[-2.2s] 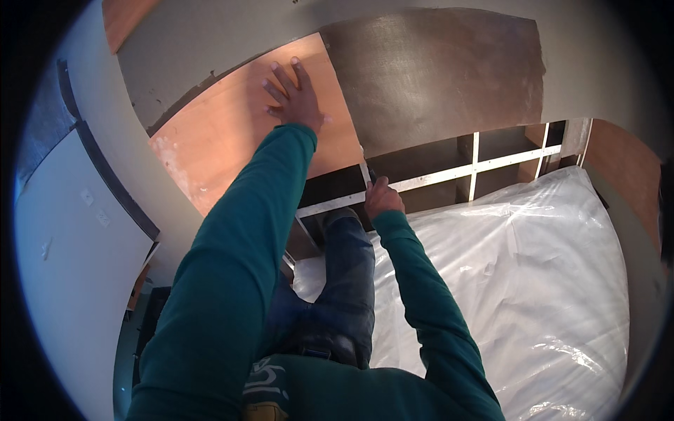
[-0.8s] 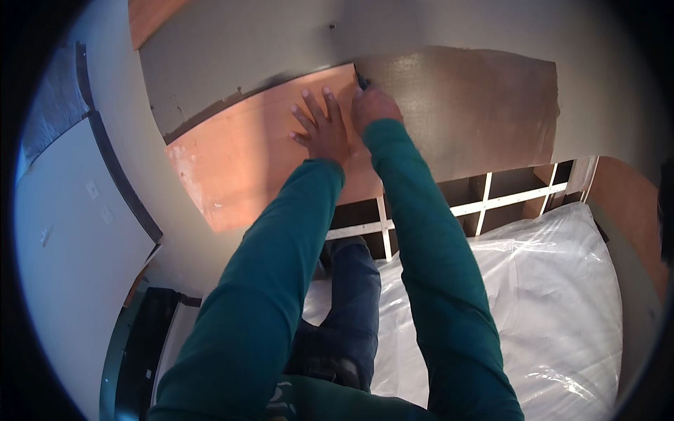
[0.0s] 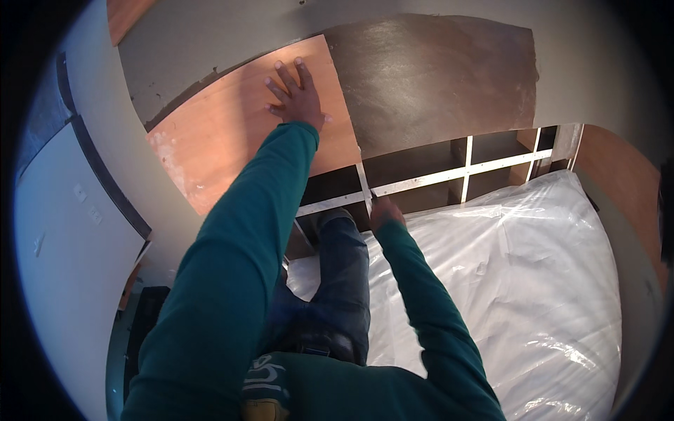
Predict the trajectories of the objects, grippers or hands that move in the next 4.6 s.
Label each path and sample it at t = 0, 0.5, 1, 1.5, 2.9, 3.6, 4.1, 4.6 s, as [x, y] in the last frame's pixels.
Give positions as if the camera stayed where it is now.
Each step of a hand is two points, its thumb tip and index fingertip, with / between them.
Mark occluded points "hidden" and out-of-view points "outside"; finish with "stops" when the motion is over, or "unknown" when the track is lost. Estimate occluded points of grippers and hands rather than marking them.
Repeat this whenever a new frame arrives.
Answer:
black utility knife: [375, 198] [352, 74] [336, 52] [335, 58] [363, 137] [354, 100] [335, 54] [333, 50]
right hand: [372, 205]/[384, 207] [349, 85]/[363, 94] [334, 61]/[347, 71] [332, 66]/[344, 76] [359, 150]/[373, 156] [350, 110]/[364, 118] [333, 60]/[346, 72] [325, 59]/[337, 67]

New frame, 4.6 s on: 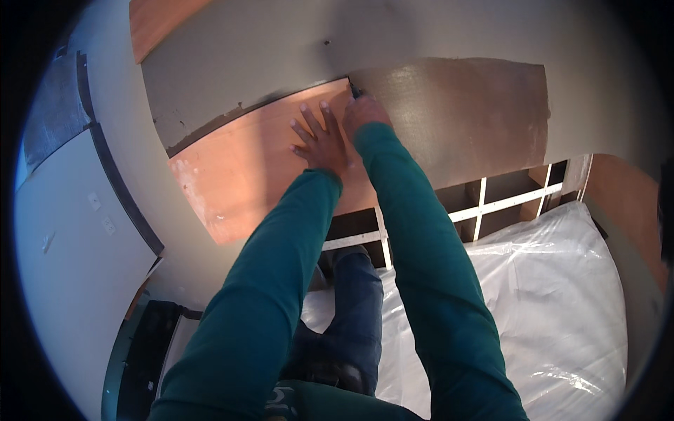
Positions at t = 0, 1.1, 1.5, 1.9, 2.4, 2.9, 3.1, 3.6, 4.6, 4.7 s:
black utility knife: [356, 93] [385, 218] [405, 235] [431, 202] [416, 211] [383, 211] [383, 210] [390, 238] [429, 202] [429, 204]
right hand: [348, 101]/[359, 109] [381, 234]/[391, 231] [397, 234]/[404, 240] [414, 194]/[410, 196] [404, 206]/[407, 208] [380, 218]/[388, 223] [380, 216]/[388, 223] [385, 240]/[393, 238] [416, 191]/[411, 193] [416, 193]/[410, 194]

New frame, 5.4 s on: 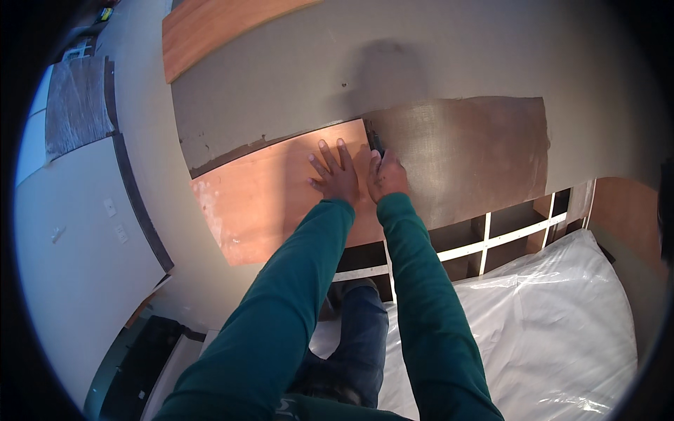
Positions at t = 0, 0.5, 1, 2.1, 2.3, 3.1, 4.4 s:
black utility knife: [378, 146] [373, 139] [373, 142] [408, 338] [405, 346] [409, 324] [461, 329]
left hand: [358, 191]/[338, 142] [364, 196]/[339, 145] [359, 189]/[340, 144] [317, 177]/[307, 155] [242, 234]/[242, 230] [226, 322]/[225, 319] [221, 362]/[218, 360]
right hand: [376, 153]/[383, 158] [371, 147]/[380, 156] [369, 153]/[381, 160] [404, 343]/[402, 356] [401, 352]/[401, 362] [406, 332]/[409, 333] [447, 337]/[451, 340]

